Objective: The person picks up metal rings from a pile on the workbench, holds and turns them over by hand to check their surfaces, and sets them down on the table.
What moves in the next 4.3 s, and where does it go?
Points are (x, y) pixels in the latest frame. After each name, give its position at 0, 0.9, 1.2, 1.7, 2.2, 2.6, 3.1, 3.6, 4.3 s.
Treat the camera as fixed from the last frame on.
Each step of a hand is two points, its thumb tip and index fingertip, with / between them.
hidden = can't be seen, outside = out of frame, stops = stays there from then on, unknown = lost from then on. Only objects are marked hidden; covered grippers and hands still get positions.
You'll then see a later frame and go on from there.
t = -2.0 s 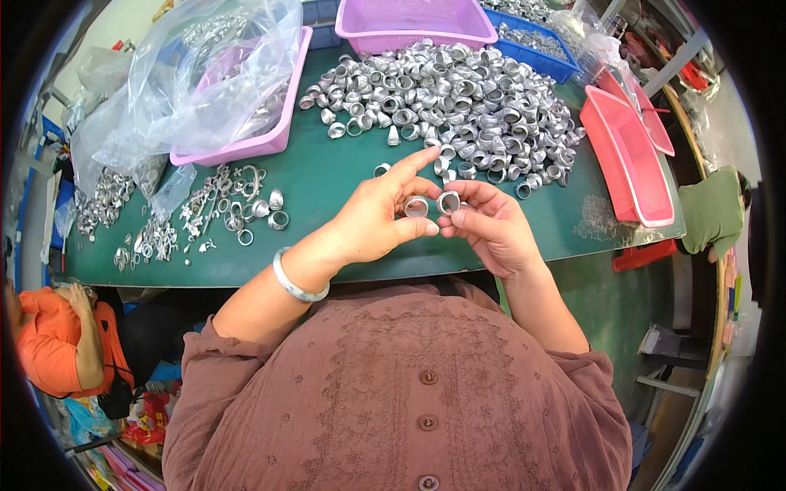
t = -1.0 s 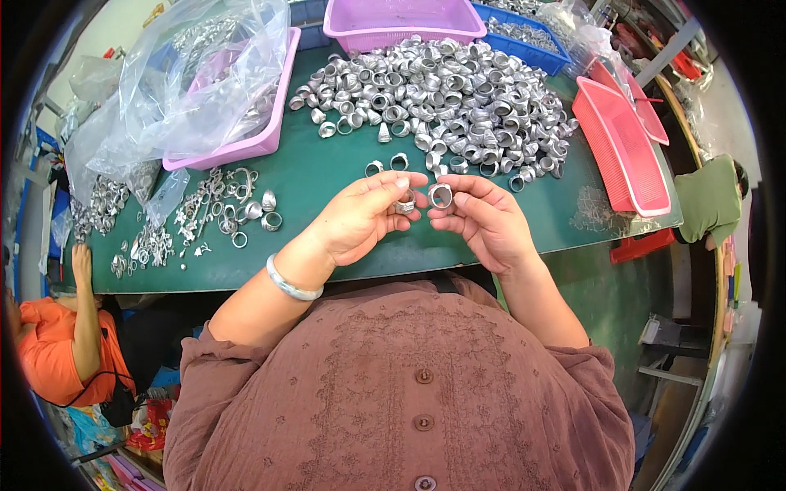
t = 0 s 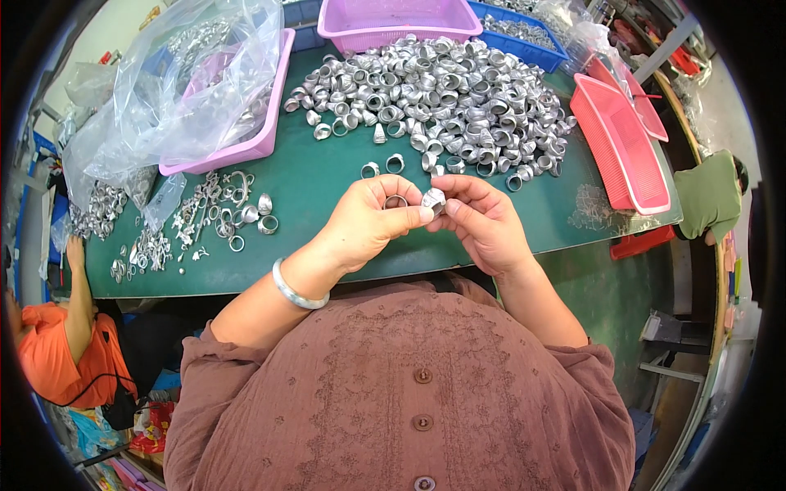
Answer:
silver signet ring: (394, 204) hidden hidden (394, 223) (395, 224) (396, 224) (399, 227) (401, 235) hidden
left hand: (432, 212)/(423, 205) (426, 201)/(427, 207) (423, 198)/(425, 206) (411, 191)/(422, 202) (412, 191)/(423, 205) (409, 187)/(420, 207) (412, 190)/(426, 209) (424, 209)/(421, 217) (425, 207)/(424, 214)
right hand: (450, 202)/(435, 180) (445, 207)/(429, 181) (446, 202)/(430, 181) (440, 199)/(423, 189) (439, 201)/(425, 192) (437, 214)/(429, 187) (435, 216)/(432, 197) (435, 216)/(434, 201) (435, 217)/(438, 201)

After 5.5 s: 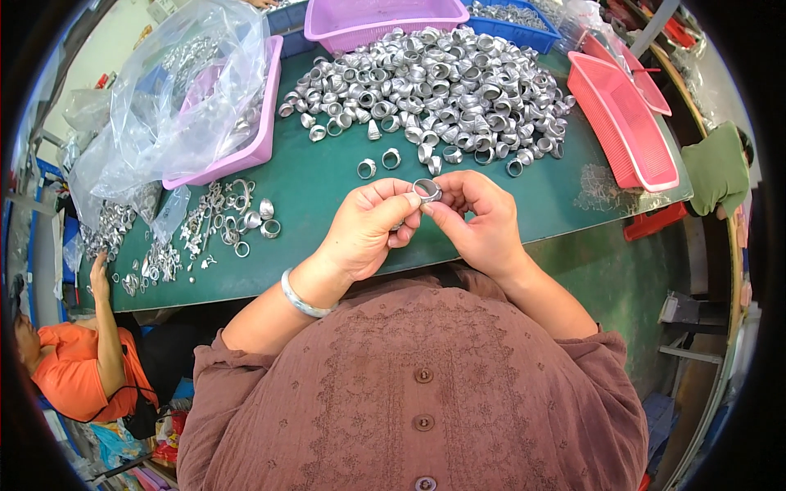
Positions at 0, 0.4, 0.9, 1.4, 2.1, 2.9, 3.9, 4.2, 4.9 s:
silver signet ring: (426, 191) (422, 191) (424, 190) (424, 189) (424, 196) (409, 206) hidden hidden hidden
silver signet ring: (366, 168) (366, 168) (366, 168) (366, 168) (366, 168) (366, 168) (366, 168) (367, 174) (383, 172)
silver signet ring: (391, 158) (391, 158) (391, 158) (391, 158) (391, 158) (391, 158) (391, 158) (390, 162) (407, 168)
left hand: (415, 195)/(419, 198) (403, 184)/(418, 197) (412, 195)/(419, 198) (403, 186)/(418, 198) (403, 187)/(419, 202) (397, 189)/(407, 200) (313, 116)/(311, 87) (373, 185)/(367, 162) (384, 184)/(393, 156)
right hand: (429, 204)/(437, 190) (427, 203)/(433, 189) (433, 206)/(439, 188) (435, 205)/(440, 180) (437, 210)/(438, 189) (423, 221)/(423, 187) (430, 166)/(422, 144) (403, 174)/(394, 149) (418, 177)/(409, 157)

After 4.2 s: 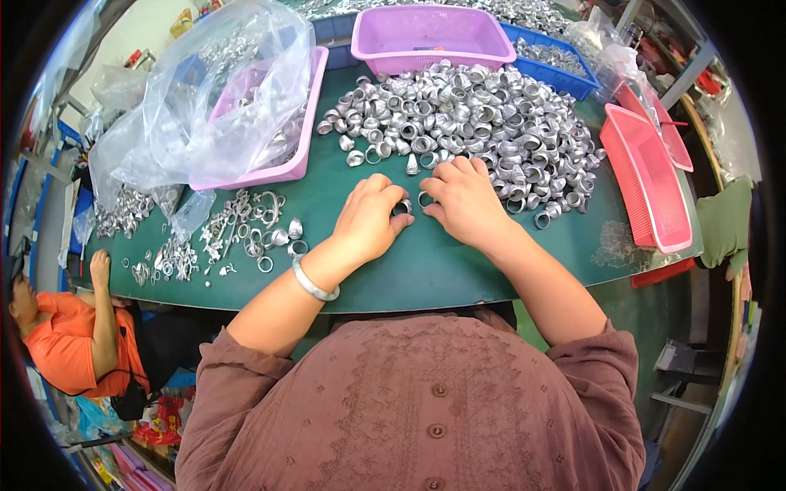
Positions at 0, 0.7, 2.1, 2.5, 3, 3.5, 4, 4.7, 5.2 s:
silver signet ring: (402, 207) (423, 213) (430, 226) (430, 227) (422, 231) (412, 229) stops
silver signet ring: (426, 199) (447, 213) (449, 229) (448, 228) (440, 233) (433, 228) stops
left hand: (405, 218)/(402, 194) (421, 224)/(432, 196) (422, 234)/(435, 197) (421, 234)/(435, 198) (434, 246)/(444, 216) (428, 237)/(433, 221) (426, 239)/(434, 223) (427, 237)/(437, 223) (428, 233)/(438, 223)
right hand: (435, 211)/(430, 185) (454, 221)/(448, 201) (461, 226)/(457, 214) (460, 227)/(456, 215) (450, 233)/(451, 223) (441, 243)/(448, 225) (441, 244)/(449, 228) (441, 244)/(448, 229) (442, 238)/(440, 222)

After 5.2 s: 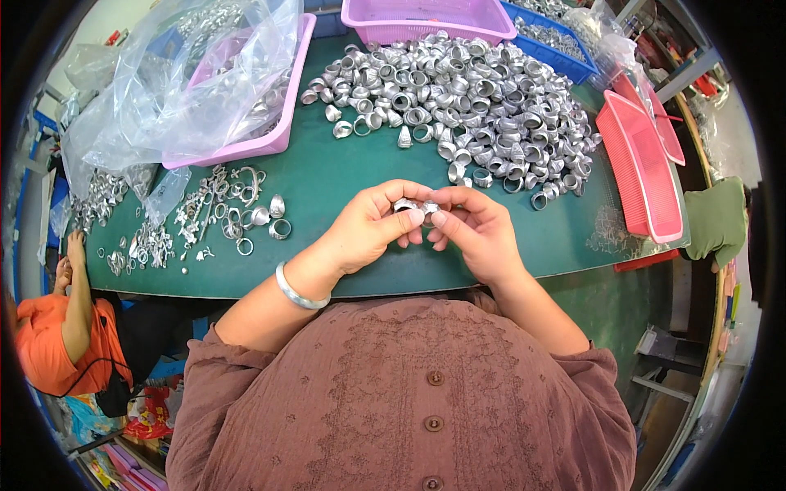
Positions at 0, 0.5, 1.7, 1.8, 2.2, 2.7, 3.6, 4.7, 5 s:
silver signet ring: (404, 206) (406, 209) (418, 207) (416, 208) (421, 216) (420, 228) hidden hidden hidden
silver signet ring: (430, 211) (432, 211) (446, 205) (444, 208) (445, 211) (450, 218) (420, 205) hidden hidden
left hand: (424, 211)/(433, 201) (393, 188)/(427, 192) (421, 223)/(427, 177) (420, 226)/(418, 166) (430, 233)/(423, 162) (437, 253)/(429, 175) (400, 219)/(410, 186) (449, 182)/(443, 166) (450, 185)/(454, 173)
right hand: (438, 217)/(436, 200) (455, 200)/(439, 196) (451, 207)/(451, 191) (456, 208)/(455, 186) (463, 212)/(457, 183) (471, 220)/(462, 190) (466, 235)/(459, 208) (480, 189)/(482, 187) (482, 187)/(479, 182)

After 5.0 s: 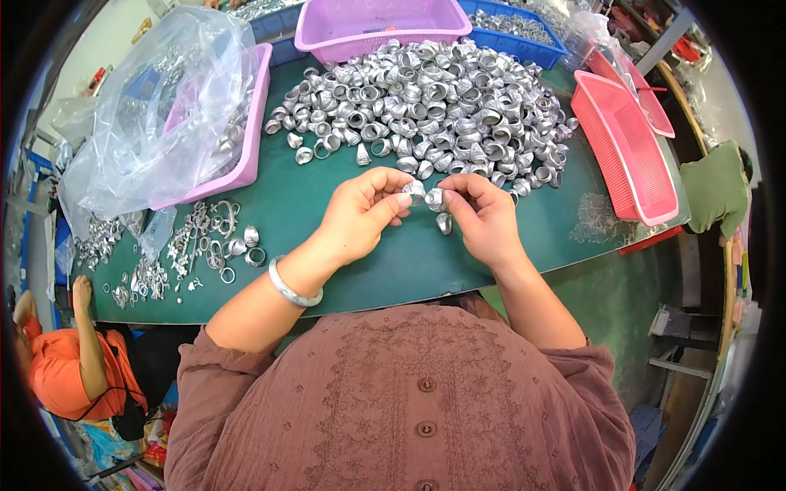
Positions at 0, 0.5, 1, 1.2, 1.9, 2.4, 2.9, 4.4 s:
silver signet ring: (413, 189) (413, 222) (408, 235) (407, 237) (408, 248) (401, 238) stops
silver signet ring: (435, 199) (434, 201) (439, 225) (437, 228) (437, 236) (428, 234) (427, 236) (431, 225)
left hand: (408, 198)/(413, 185) (407, 231)/(408, 215) (402, 241)/(401, 230) (401, 244)/(400, 231) (404, 249)/(417, 215) (386, 231)/(408, 212) (390, 233)/(407, 213) (405, 247)/(404, 181)
right hand: (444, 194)/(442, 190) (449, 204)/(443, 189) (447, 223)/(442, 206) (445, 226)/(441, 210) (436, 234)/(429, 217) (439, 248)/(423, 217) (431, 244)/(422, 219) (449, 217)/(425, 207)

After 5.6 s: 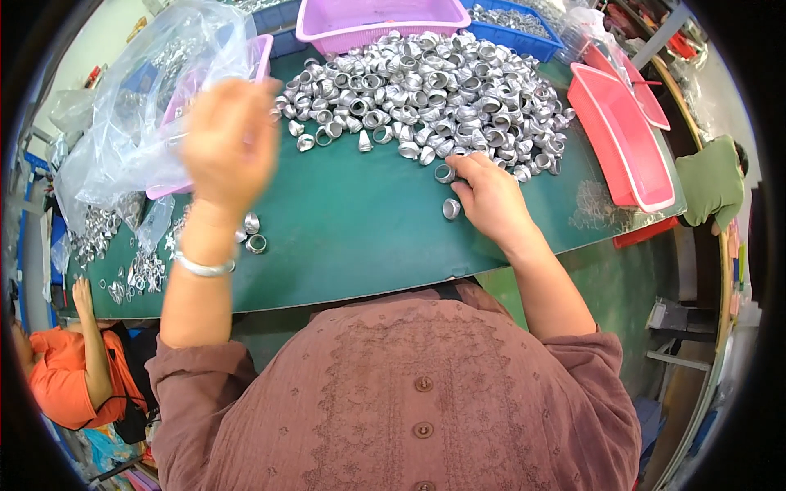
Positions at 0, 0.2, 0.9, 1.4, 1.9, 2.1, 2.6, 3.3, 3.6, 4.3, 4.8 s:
silver signet ring: (426, 156) (426, 156) (415, 185) (411, 199) (412, 203) (407, 206) (400, 206) stops
silver signet ring: (443, 173) (438, 174) (441, 187) (433, 200) (431, 207) stops
left hand: (258, 107)/(260, 88) (405, 170)/(405, 145) (412, 179)/(421, 171) (403, 198)/(416, 184) (412, 219)/(419, 186) (409, 218)/(416, 187) (403, 219)/(407, 189) (392, 207)/(406, 187) (383, 202)/(405, 191) stops
right hand: (457, 184)/(450, 163) (452, 187)/(445, 169) (445, 202)/(442, 178) (438, 214)/(434, 182) (430, 220)/(427, 183) (425, 222)/(429, 187) (425, 219)/(429, 192) (430, 215)/(421, 188) (440, 212)/(418, 187) (441, 201)/(421, 190) (441, 208)/(422, 194)

